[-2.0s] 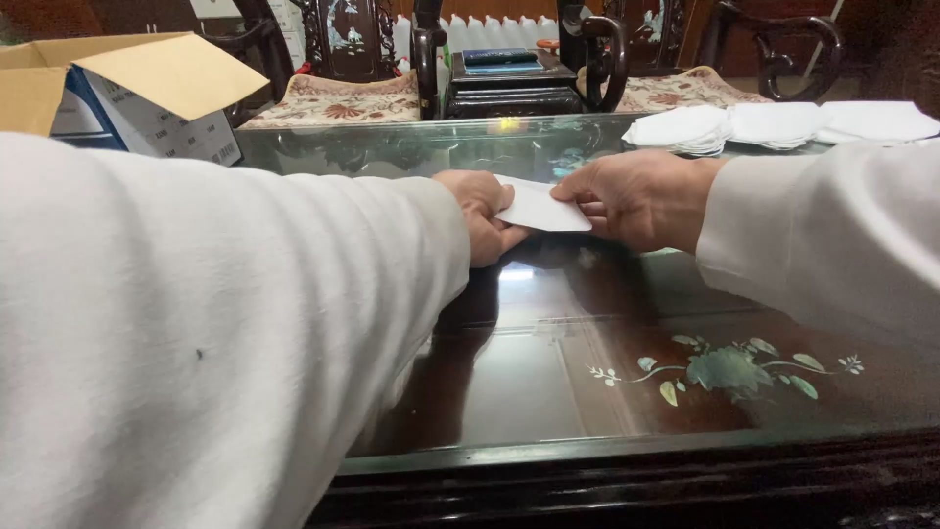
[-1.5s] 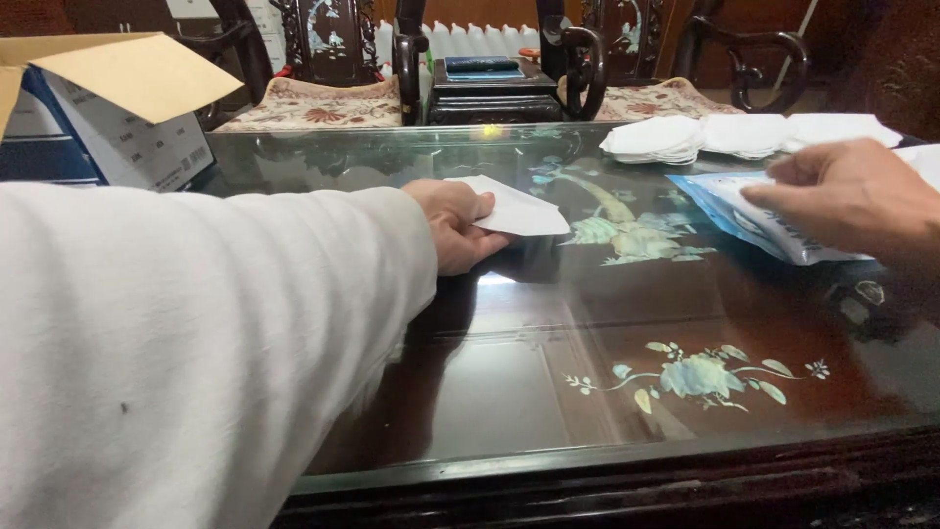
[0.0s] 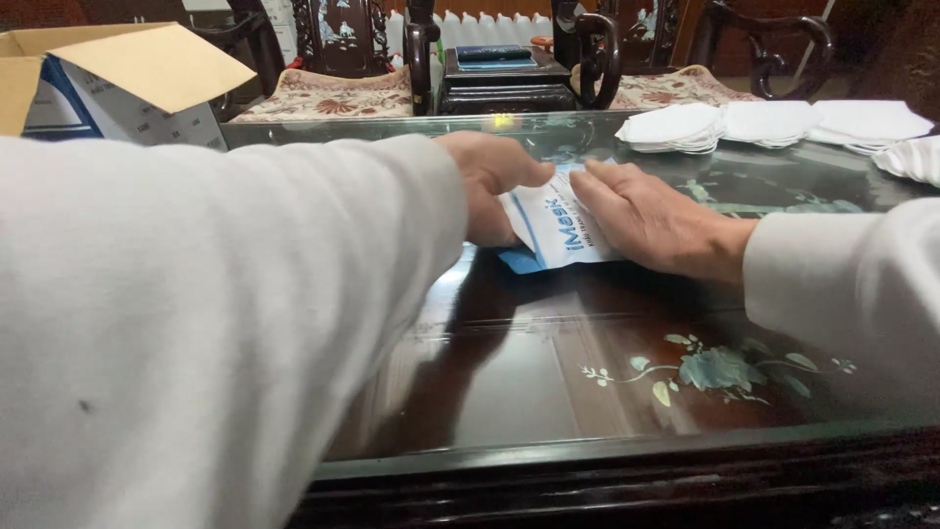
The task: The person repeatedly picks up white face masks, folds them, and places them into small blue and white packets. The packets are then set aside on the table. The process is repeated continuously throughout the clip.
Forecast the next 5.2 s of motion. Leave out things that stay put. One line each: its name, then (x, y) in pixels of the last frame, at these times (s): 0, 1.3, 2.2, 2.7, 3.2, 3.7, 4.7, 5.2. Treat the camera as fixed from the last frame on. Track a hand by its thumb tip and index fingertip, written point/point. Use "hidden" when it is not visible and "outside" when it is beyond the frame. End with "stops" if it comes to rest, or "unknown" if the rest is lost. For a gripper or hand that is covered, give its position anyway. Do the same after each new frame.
blue and white mask packet: (570, 223) (655, 212) (788, 203) (827, 178) (827, 178) (827, 178) (827, 178) (713, 171)
white face mask: hidden hidden (182, 262) (343, 141) (546, 171) (543, 154) (538, 209) (567, 190)
left hand: (544, 164)/(539, 184) (397, 202)/(407, 214) (162, 283)/(143, 290) (297, 180)/(278, 199) (546, 182)/(527, 203) (543, 202)/(526, 207) (524, 204)/(525, 194) (544, 181)/(549, 180)
right hand: (564, 167)/(570, 196) (680, 207)/(696, 225) (796, 196)/(832, 169) (749, 87)/(772, 86) (566, 191)/(569, 202) (557, 194)/(557, 201) (730, 157)/(774, 135) (714, 150)/(720, 181)

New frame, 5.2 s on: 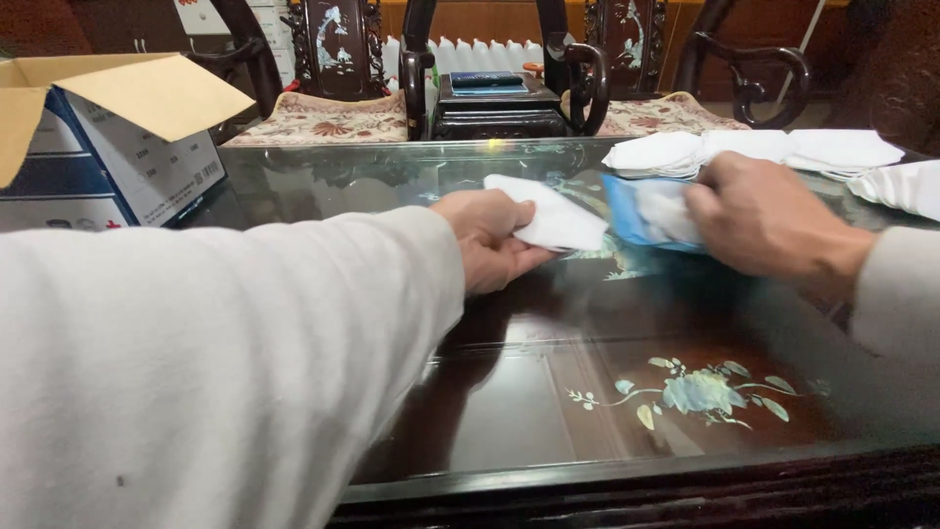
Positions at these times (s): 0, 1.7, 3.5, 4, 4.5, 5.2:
blue and white mask packet: (664, 213) (551, 261) (53, 51) hidden hidden hidden
stack of white face masks: (654, 154) (654, 154) (654, 154) (654, 154) (654, 154) (640, 180)
left hand: (529, 207)/(534, 206) (514, 254)/(516, 239) (176, 99)/(167, 93) unknown
right hand: (687, 181)/(694, 209) (535, 211)/(539, 190) (655, 254)/(666, 240) (654, 255)/(667, 243) (685, 208)/(684, 207) (624, 137)/(633, 149)

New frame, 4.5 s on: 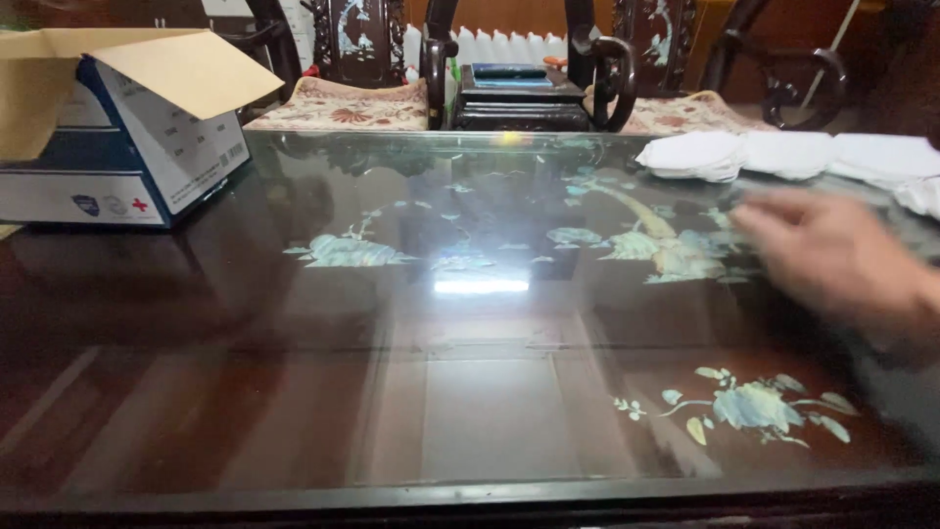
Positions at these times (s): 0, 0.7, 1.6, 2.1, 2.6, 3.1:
stack of white face masks: (690, 156) (672, 180) (597, 143) (243, 217) (186, 243) hidden
right hand: (727, 212)/(722, 210) (660, 134)/(666, 147) (608, 129)/(587, 128) (700, 224)/(714, 228) (741, 272)/(760, 261) (647, 95)/(608, 145)

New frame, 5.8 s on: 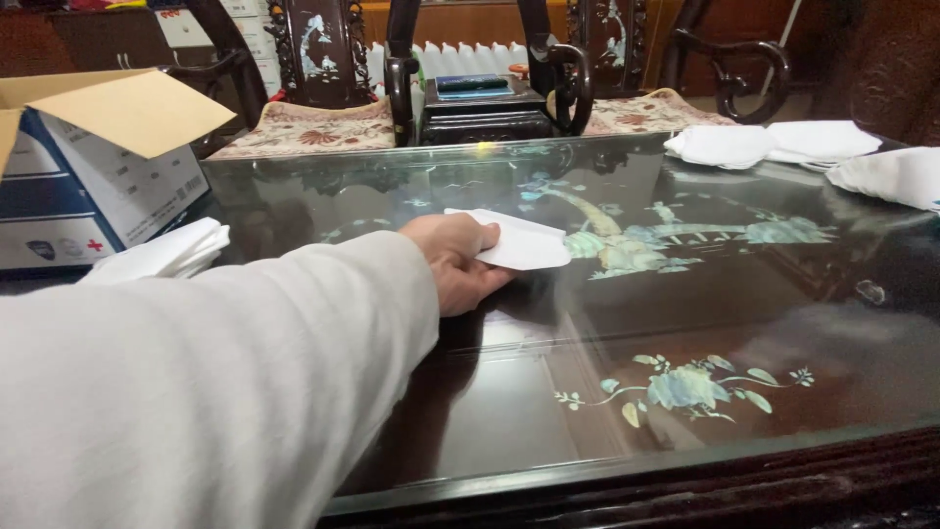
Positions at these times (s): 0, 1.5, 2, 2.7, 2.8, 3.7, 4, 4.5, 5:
blue and white mask packet: hidden (558, 267) (561, 269) (722, 233) (732, 233) (729, 248) hidden hidden hidden
white face mask: hidden hidden hidden hidden hidden (485, 170) (499, 202) (499, 202) (512, 211)
left hand: (492, 220)/(476, 235) (540, 232)/(522, 236) (542, 254)/(516, 262) (164, 252)/(68, 266) (164, 265)/(70, 275) (438, 147)/(430, 157) (509, 208)/(494, 224) (494, 231)/(485, 237) (482, 220)/(478, 223)
right hand: (798, 84)/(808, 100) (544, 215)/(546, 201) (532, 234)/(513, 223) (731, 233)/(724, 233) (740, 231)/(736, 227) (533, 111)/(519, 146) (514, 207)/(516, 222) (525, 221)/(528, 230) (534, 206)/(527, 226)

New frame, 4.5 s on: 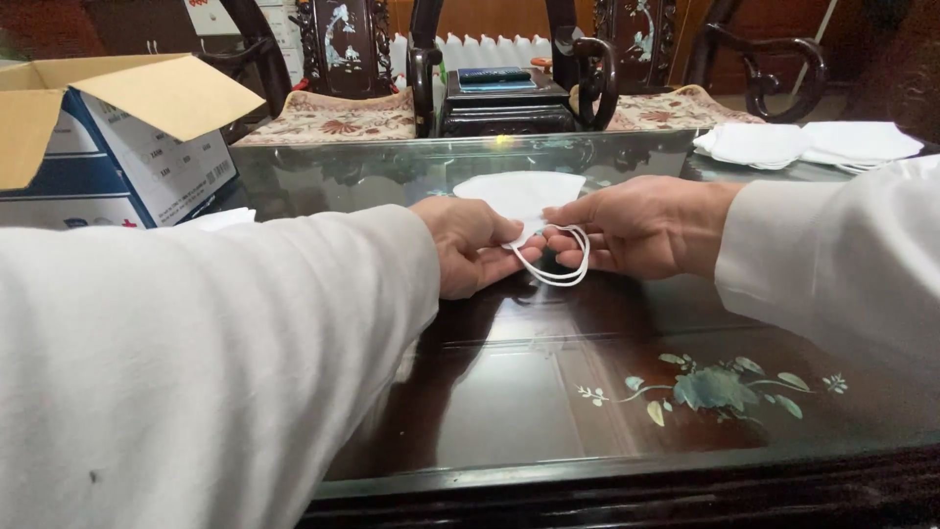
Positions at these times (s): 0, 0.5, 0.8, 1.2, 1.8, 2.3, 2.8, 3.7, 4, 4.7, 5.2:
blue and white mask packet: hidden hidden hidden (772, 235) (622, 218) (639, 247) (595, 260) (590, 262) (691, 240) (784, 237) (790, 234)
white face mask: (521, 198) (535, 208) (532, 230) (544, 237) (578, 239) (550, 238) hidden hidden hidden hidden hidden
left hand: (515, 228)/(506, 233) (504, 216)/(499, 219) (516, 188)/(501, 209) (524, 229)/(515, 213) (569, 229)/(574, 223) (582, 211)/(557, 221) (550, 272)/(565, 237) (519, 271)/(534, 261) (310, 191)/(287, 183) (178, 266)/(120, 251) (183, 184)/(164, 197)
right hand: (548, 218)/(551, 228) (559, 203)/(551, 224) (557, 225)/(571, 218) (742, 234)/(782, 219) (639, 193)/(636, 217) (583, 207)/(579, 241) (589, 208)/(588, 198) (564, 239)/(554, 219) (704, 233)/(718, 262) (801, 231)/(795, 220) (783, 196)/(816, 168)

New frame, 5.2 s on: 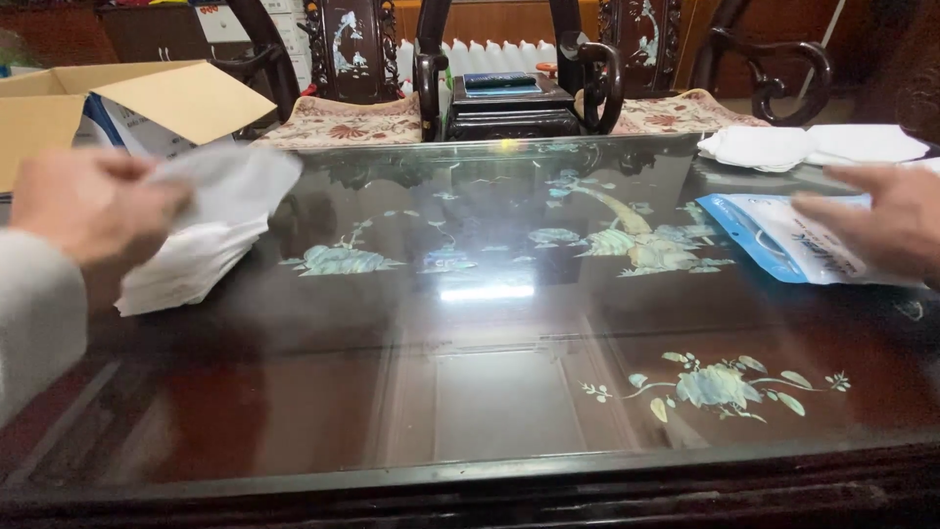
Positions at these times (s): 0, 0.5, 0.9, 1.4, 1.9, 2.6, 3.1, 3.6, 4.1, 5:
blue and white mask packet: (793, 238) hidden hidden hidden hidden hidden (772, 227) (618, 212) (596, 250) (610, 258)
white face mask: (228, 184) (537, 168) (543, 216) (531, 187) (530, 194) (531, 225) (542, 231) (586, 223) (539, 239) hidden
left hand: (203, 189)/(184, 202) (507, 155)/(511, 174) (538, 206)/(530, 225) (534, 220)/(533, 236) (523, 225)/(524, 237) (514, 194)/(512, 218) (530, 232)/(534, 223) (572, 217)/(565, 222) (545, 205)/(543, 221) (573, 259)/(559, 244)
right hand: (785, 200)/(818, 172) (556, 187)/(554, 194) (545, 220)/(551, 230) (541, 203)/(544, 227) (556, 230)/(548, 237) (570, 213)/(582, 200) (775, 228)/(789, 249) (634, 192)/(631, 220) (588, 196)/(592, 209) (587, 220)/(575, 201)

